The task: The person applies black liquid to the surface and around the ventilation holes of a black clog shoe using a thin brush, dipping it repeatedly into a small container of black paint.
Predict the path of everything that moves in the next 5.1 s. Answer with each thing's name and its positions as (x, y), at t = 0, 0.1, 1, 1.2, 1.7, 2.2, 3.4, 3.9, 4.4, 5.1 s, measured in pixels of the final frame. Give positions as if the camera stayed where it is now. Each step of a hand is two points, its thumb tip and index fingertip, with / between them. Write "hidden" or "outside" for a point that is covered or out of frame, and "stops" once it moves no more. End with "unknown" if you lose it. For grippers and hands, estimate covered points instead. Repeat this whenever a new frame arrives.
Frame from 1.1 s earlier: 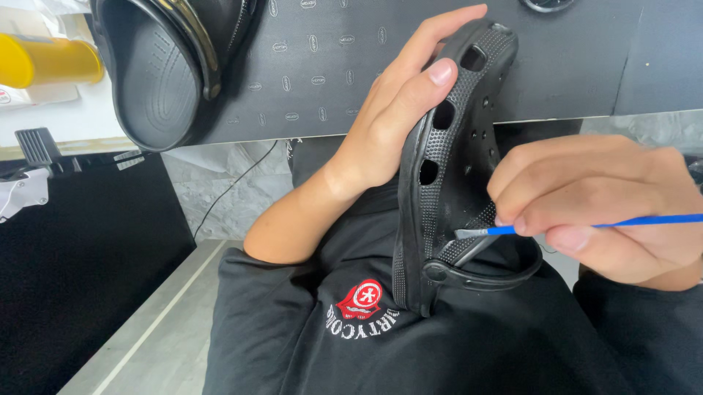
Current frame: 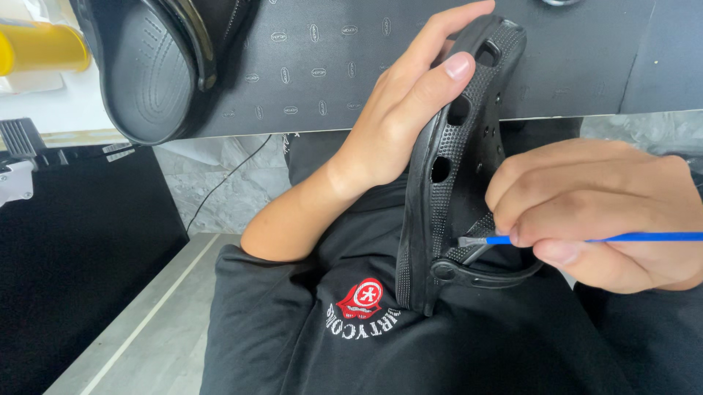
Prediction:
plain black clog shoe: (459, 167) (460, 167) (459, 165) (459, 165) (458, 165) (461, 166) (473, 167) (478, 174) (477, 178) (466, 173)
thin blue paintbrush: (588, 238) (581, 251) (583, 242) (579, 257) (581, 245) (598, 263) (644, 231) (691, 172) outside outside
left hand: (459, 61)/(480, 13) (456, 64)/(478, 13) (454, 66)/(477, 15) (456, 64)/(479, 13) (454, 64)/(477, 13) (455, 64)/(474, 18) (446, 69)/(487, 4) (441, 77)/outside (432, 76)/outside (403, 50)/outside
right hand: (525, 250)/(515, 238) (530, 258)/(519, 249) (523, 268)/(514, 242) (531, 286)/(514, 256) (538, 275)/(520, 236) (557, 274)/(543, 239) (651, 234)/(589, 206) (700, 165)/(622, 160) (687, 226)/(614, 187) outside/(674, 144)

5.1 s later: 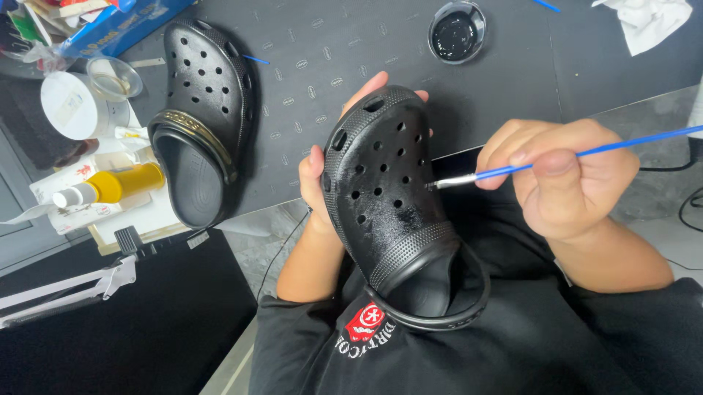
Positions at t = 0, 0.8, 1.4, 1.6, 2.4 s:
plain black clog shoe: (395, 208) (393, 211) (388, 217) (388, 217) (377, 207)
thin blue paintbrush: (566, 157) (559, 183) (564, 179) (568, 203) (585, 74)
left hand: (311, 145)/(384, 82) (300, 150)/(380, 81) (298, 152)/(371, 76) (300, 152)/(373, 76) (289, 147)/(349, 68)
right hand: (554, 162)/(521, 157) (538, 178)/(508, 171) (549, 182)/(512, 180) (546, 201)/(510, 197) (562, 65)/(575, 51)

